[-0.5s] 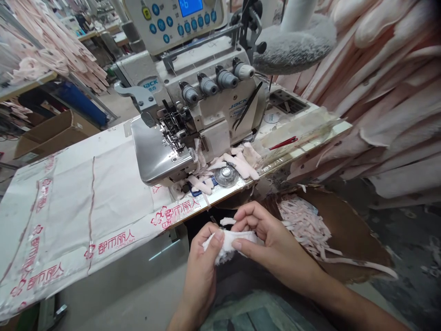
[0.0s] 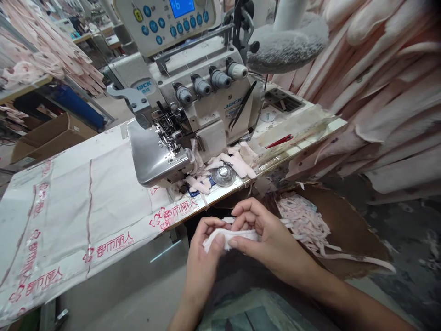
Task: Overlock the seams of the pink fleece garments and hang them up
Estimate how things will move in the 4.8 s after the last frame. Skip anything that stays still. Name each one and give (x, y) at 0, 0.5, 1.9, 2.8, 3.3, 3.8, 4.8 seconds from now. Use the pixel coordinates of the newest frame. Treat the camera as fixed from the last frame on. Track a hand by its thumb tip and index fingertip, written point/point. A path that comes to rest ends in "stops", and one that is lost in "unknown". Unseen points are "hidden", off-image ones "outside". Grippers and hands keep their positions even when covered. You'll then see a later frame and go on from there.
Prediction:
small pale pink fleece piece: (229, 238) (230, 241) (231, 237) (230, 239) (229, 237) (239, 237) (238, 232)
left hand: (225, 230)/(224, 229) (220, 229)/(219, 236) (223, 226)/(221, 245) (221, 225)/(220, 241) (212, 223)/(210, 239) (232, 230)/(228, 246) (214, 223)/(214, 240)
right hand: (232, 239)/(232, 217) (234, 233)/(231, 220) (233, 235)/(235, 216) (235, 241)/(236, 215) (235, 243)/(233, 216) (242, 237)/(236, 219) (250, 234)/(243, 209)

